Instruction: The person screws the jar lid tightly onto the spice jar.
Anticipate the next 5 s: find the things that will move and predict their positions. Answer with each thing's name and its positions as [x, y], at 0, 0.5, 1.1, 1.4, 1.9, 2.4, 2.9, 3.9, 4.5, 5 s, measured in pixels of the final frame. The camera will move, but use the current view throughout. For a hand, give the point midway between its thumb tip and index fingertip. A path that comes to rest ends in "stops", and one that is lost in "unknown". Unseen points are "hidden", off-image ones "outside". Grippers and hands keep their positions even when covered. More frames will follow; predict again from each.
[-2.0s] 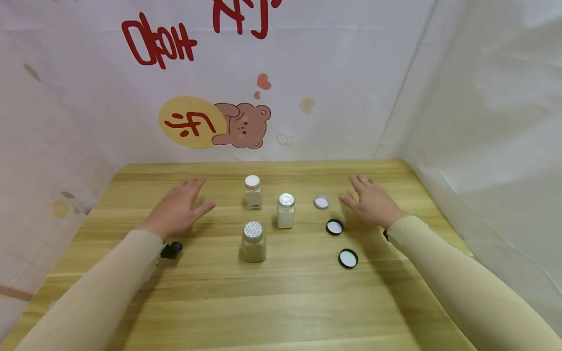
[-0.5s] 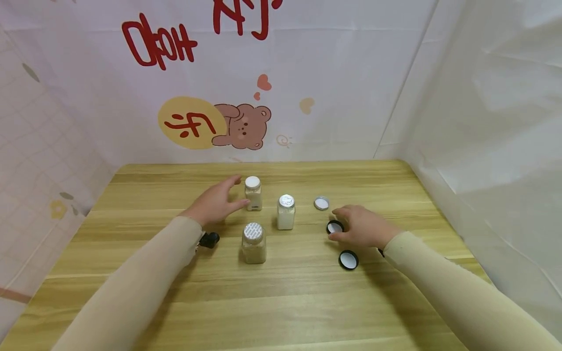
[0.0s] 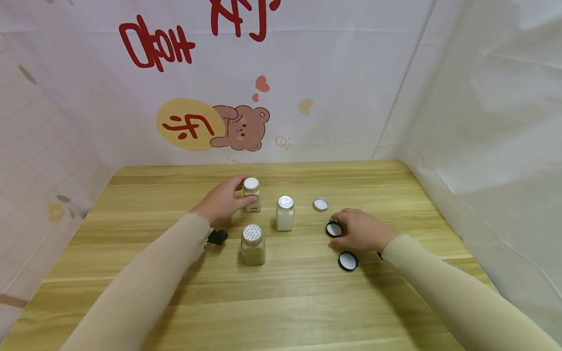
black jar lid: [334, 229] [333, 230] [334, 229] [335, 222] [325, 203] [309, 185] [291, 175] [268, 177] stops
right hand: [333, 233] [334, 233] [334, 232] [334, 227] [326, 208] [310, 191] [291, 181] [269, 182] [267, 182] [265, 181]

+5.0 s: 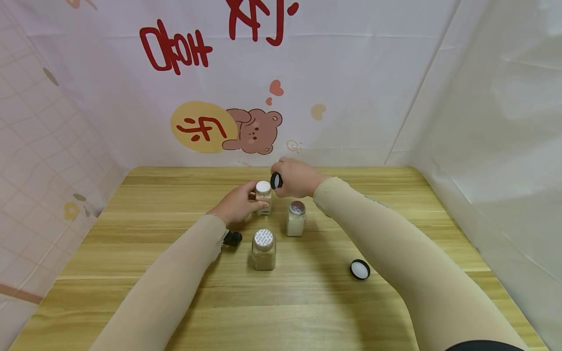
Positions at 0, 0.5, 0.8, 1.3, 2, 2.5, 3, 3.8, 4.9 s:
black jar lid: [277, 180] [274, 179] [271, 179] [265, 182] [263, 184] stops
right hand: [276, 185] [272, 185] [270, 186] [266, 188] stops

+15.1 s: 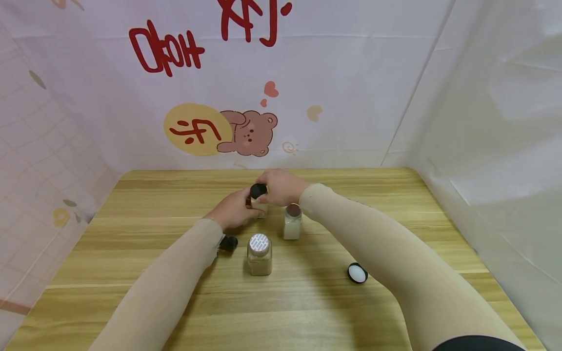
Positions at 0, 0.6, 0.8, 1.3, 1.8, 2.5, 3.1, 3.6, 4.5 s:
left hand: [264, 204] [264, 204] [264, 204] [264, 204] [263, 204] [262, 203] [247, 194] [261, 197] [286, 215]
right hand: [256, 194] [256, 196] [256, 196] [256, 196] [257, 190] [286, 183] [322, 205] [340, 237] [355, 274]

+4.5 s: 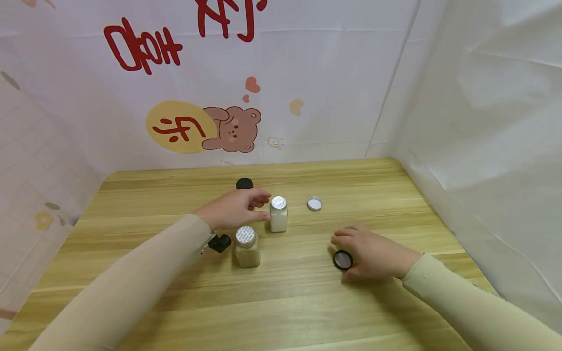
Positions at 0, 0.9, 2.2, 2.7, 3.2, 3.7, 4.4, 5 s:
black jar lid: [342, 259] [342, 259] [310, 214] [297, 205] [294, 203] [291, 201] [284, 199] [283, 199]
right hand: [340, 261] [344, 263] [311, 219] [296, 209] [293, 208] [287, 207] [280, 207] [278, 208]

